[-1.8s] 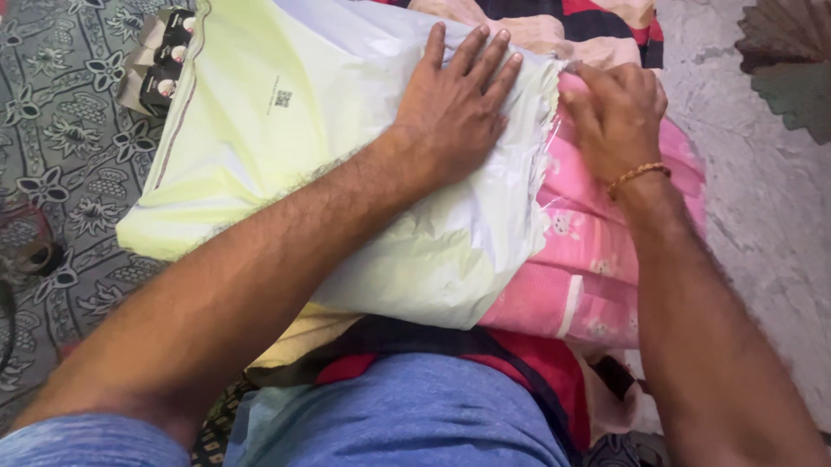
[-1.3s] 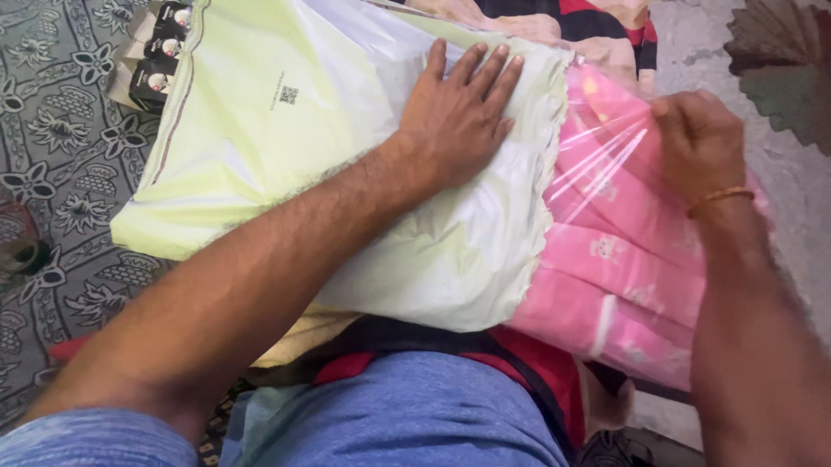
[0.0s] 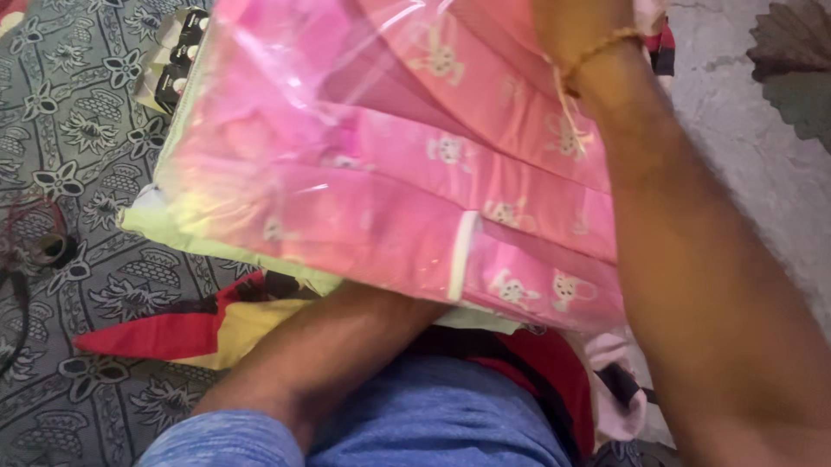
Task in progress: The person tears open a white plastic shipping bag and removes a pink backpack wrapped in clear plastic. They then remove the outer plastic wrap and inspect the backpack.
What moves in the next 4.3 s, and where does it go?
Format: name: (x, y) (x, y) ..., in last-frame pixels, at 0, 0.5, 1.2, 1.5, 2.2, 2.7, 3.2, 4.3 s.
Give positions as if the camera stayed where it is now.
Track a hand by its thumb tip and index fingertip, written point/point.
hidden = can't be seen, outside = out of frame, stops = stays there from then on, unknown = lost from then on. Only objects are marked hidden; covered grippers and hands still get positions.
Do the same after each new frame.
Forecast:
pink bunny-print backpack in clear plastic: hidden hidden (424, 149) (461, 169) (466, 173) (473, 179) (477, 173) (454, 160)
white plastic shipping bag: (286, 259) (349, 290) (473, 349) stops
left hand: (512, 161)/(528, 116) (516, 154)/(530, 114) (523, 102)/(544, 59) (454, 93)/(465, 19) (405, 35)/outside (419, 42)/outside (462, 70)/outside (448, 46)/outside

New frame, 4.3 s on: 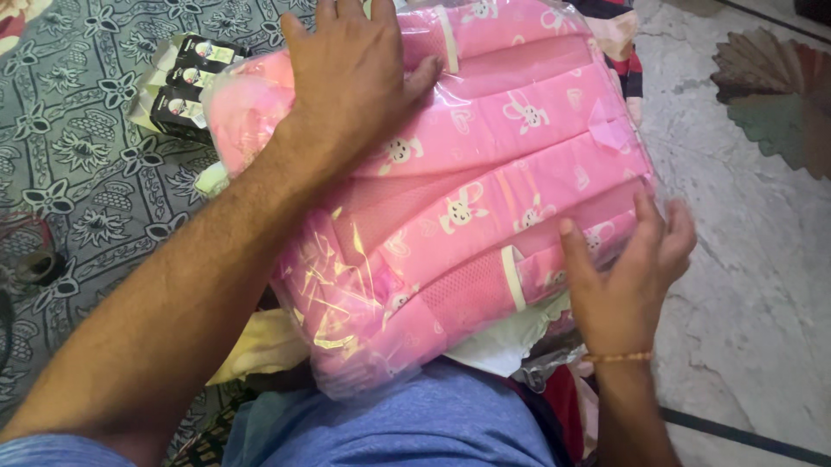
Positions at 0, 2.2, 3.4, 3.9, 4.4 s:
pink bunny-print backpack in clear plastic: (441, 175) (532, 69) (481, 141) (453, 166) (457, 153)
left hand: (435, 67)/(379, 6) (633, 112)/outside (528, 333)/(528, 331) (549, 218)/(552, 123) (520, 205)/(521, 101)
right hand: (568, 231)/(644, 192) (453, 178)/(462, 145) (445, 254)/(495, 244) (393, 267)/(406, 218) (442, 325)/(433, 284)

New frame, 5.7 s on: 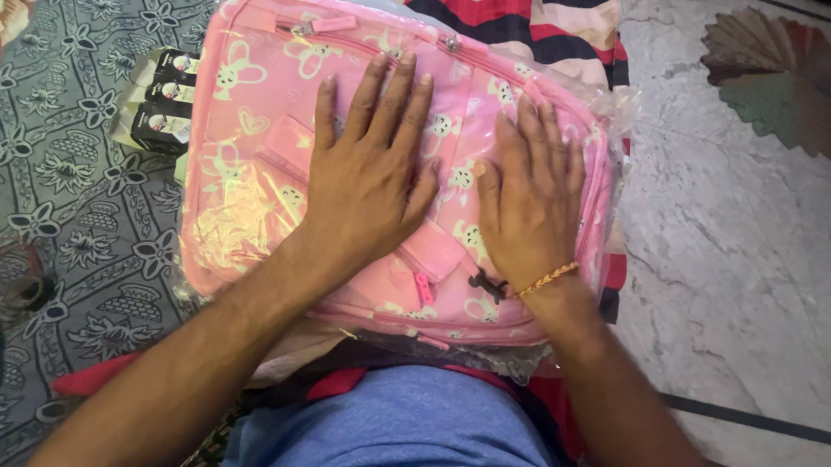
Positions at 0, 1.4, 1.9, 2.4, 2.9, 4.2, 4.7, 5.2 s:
pink bunny-print backpack in clear plastic: (396, 175) (386, 178) (385, 183) (412, 179) (417, 176) (408, 176) (418, 166) (432, 176)
left hand: (435, 165)/(423, 76) (434, 183)/(440, 105) (359, 94)/(304, 9) (368, 109)/(340, 31) (349, 90)/(303, 8) (443, 162)/(443, 83) (471, 142)/(465, 69) (398, 72)/outside
right hand: (482, 166)/(505, 115) (493, 154)/(506, 106) (505, 153)/(507, 126) (560, 124)/(567, 121) (549, 128)/(556, 112) (591, 150)/(649, 113) (488, 164)/(510, 109) (455, 205)/(469, 133)

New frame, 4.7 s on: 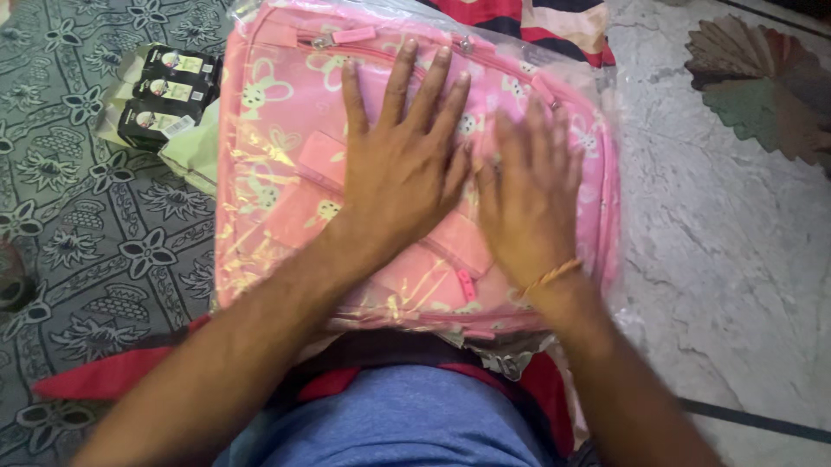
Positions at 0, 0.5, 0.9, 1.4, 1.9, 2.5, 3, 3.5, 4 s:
pink bunny-print backpack in clear plastic: (415, 169) (429, 178) (431, 180) (420, 172) (434, 169) (433, 164) (462, 166) (479, 179) (476, 196)
left hand: (467, 145)/(462, 74) (396, 77)/(392, 6) (389, 88)/(370, 19) (374, 97)/(343, 18) (358, 148)/(303, 105) (359, 81)/(320, 77) (384, 163)/(357, 157) (474, 337)/(458, 314) (341, 111)/(316, 76)
right hand: (483, 167)/(504, 115) (451, 207)/(465, 136) (470, 197)/(483, 143) (470, 189)/(483, 129) (467, 136)/(461, 84) (476, 156)/(451, 103) (470, 125)/(459, 71) (443, 178)/(420, 118) (458, 223)/(424, 191)

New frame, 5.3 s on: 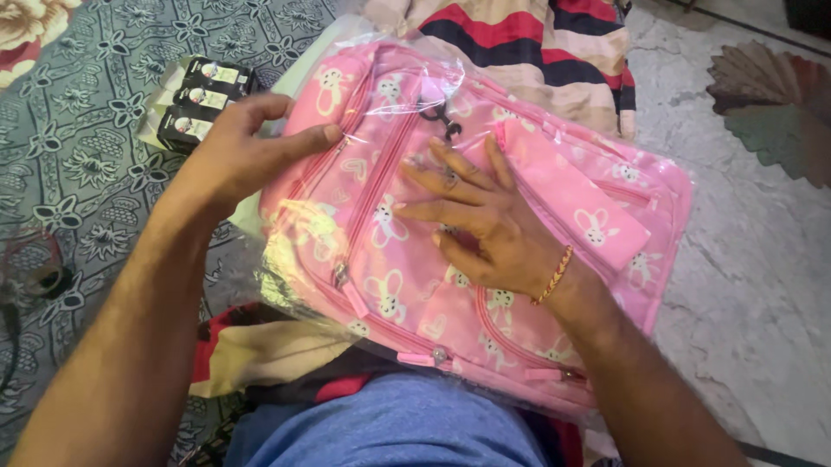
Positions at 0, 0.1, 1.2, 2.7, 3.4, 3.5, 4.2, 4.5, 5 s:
pink bunny-print backpack in clear plastic: (474, 221) (468, 221) (447, 218) (451, 228) (451, 231) (451, 229) (395, 208) (382, 202) (358, 218)
left hand: (338, 136)/(323, 131) (334, 135)/(330, 130) (279, 128)/(292, 147) (419, 153)/(404, 83) (330, 99)/(278, 45) (324, 99)/(273, 42) (482, 206)/(470, 123) (487, 238)/(459, 100) (442, 228)/(396, 80)
right hand: (446, 240)/(400, 216) (446, 240)/(400, 218) (439, 235)/(419, 185) (543, 188)/(558, 144) (599, 171)/(663, 144) (615, 171)/(657, 149) (556, 147)/(541, 122) (549, 119)/(503, 106) (444, 145)/(427, 138)

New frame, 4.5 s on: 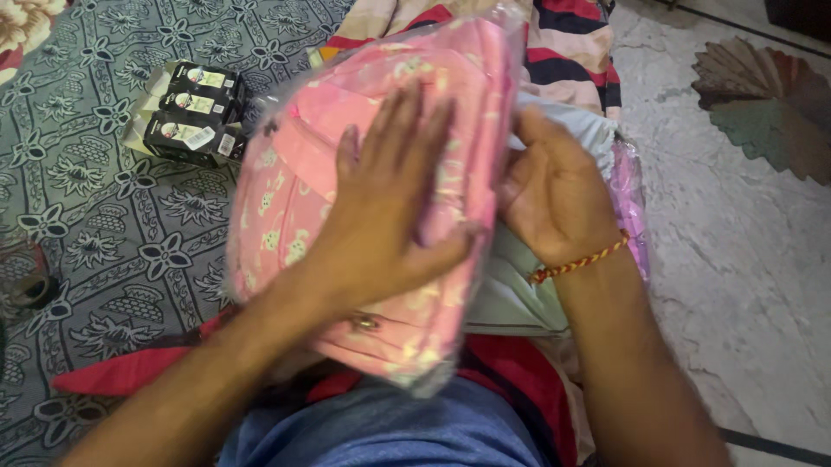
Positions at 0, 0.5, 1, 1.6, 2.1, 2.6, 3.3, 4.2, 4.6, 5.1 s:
pink bunny-print backpack in clear plastic: (370, 201) (345, 217) (348, 205) (302, 124) (275, 161) (330, 165) (344, 179) (348, 191) (356, 207) (368, 219)
left hand: (474, 233)/(442, 98) (429, 224)/(379, 79) (463, 225)/(406, 95) (394, 267)/(373, 197) (421, 231)/(417, 199) (451, 325)/(492, 303) (458, 306)/(479, 201) (459, 317)/(477, 208) (463, 355)/(495, 266) (484, 198)/(458, 121)
right hand: (531, 116)/(487, 104) (430, 143)/(414, 137) (439, 137)/(420, 144) (364, 52)/(358, 25) (424, 155)/(365, 157) (481, 210)/(463, 202) (492, 283)/(482, 248) (495, 243)/(514, 226) (493, 150)/(483, 120) (491, 181)/(483, 112)

